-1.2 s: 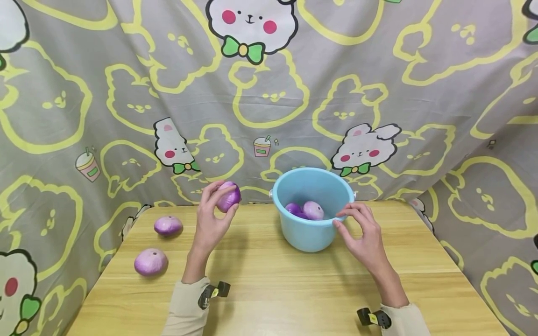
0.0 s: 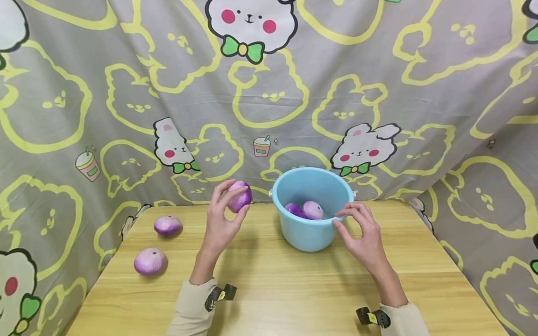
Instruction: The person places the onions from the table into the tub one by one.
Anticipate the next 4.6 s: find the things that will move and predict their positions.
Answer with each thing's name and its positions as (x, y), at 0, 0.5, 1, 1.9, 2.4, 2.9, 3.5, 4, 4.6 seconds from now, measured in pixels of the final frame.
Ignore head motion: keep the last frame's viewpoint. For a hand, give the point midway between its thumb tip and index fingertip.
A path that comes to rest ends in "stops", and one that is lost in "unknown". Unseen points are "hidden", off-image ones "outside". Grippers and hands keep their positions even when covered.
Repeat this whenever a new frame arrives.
purple onion: (239, 196) (242, 196) (246, 195) (254, 190) (260, 187) (264, 186) (273, 186) (279, 187) (286, 188)
left hand: (246, 199) (251, 199) (254, 197) (262, 192) (269, 189) (274, 189) (282, 189) (289, 191) (295, 191)

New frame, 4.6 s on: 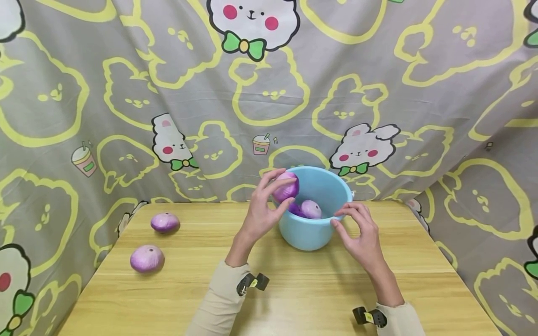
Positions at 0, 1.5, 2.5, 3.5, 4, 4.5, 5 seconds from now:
purple onion: (286, 187) (294, 193) (303, 199) (312, 205) stops
left hand: (295, 190) (304, 195) (296, 201) (285, 205) (277, 205) (267, 202) (260, 200)

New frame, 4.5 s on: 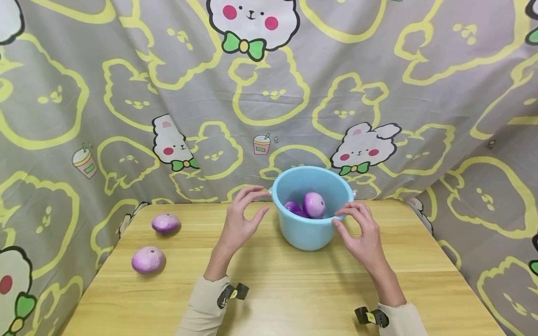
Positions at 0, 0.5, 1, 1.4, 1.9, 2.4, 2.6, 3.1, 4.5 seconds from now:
left hand: (268, 202) (261, 200) (255, 198) (251, 198) (247, 197) (241, 196) (240, 196) (233, 195) (217, 194)

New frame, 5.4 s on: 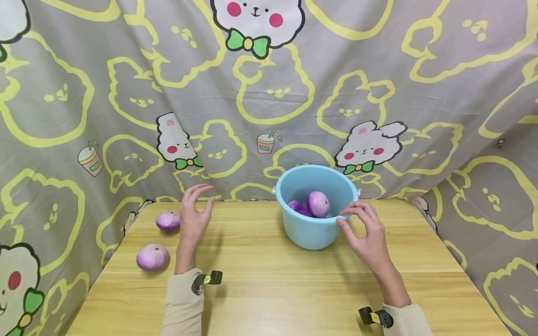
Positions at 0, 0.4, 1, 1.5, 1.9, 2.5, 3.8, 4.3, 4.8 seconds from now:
left hand: (211, 194) (204, 194) (196, 196) (187, 200) (184, 203) (181, 207) (176, 216) stops

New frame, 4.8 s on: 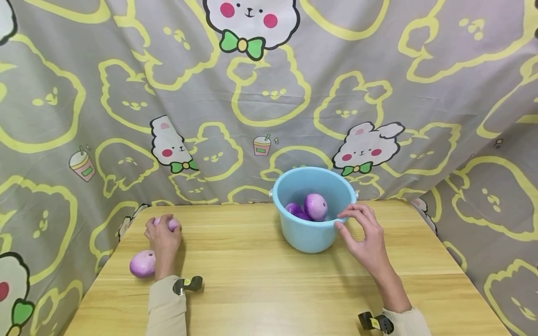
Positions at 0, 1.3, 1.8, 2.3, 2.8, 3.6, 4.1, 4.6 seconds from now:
purple onion: (167, 225) (176, 219) (180, 216) (181, 212) (184, 210) (188, 205) (189, 203) (192, 201)
left hand: (171, 224) (180, 217) (183, 213) (184, 211) (187, 208) (190, 204) (192, 202) (194, 200)

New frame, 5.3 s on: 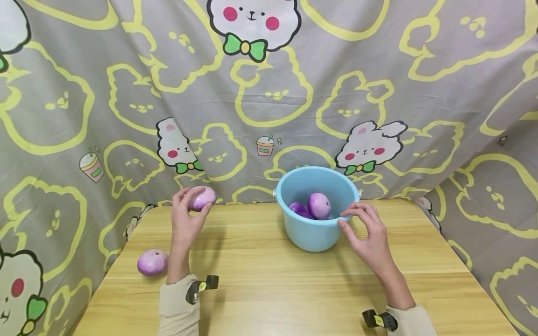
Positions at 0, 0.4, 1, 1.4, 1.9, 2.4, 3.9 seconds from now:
purple onion: (203, 198) (207, 197) (214, 196) (216, 196) (221, 194) (224, 194) (239, 194)
left hand: (206, 198) (210, 198) (219, 198) (221, 198) (226, 197) (229, 196) (245, 198)

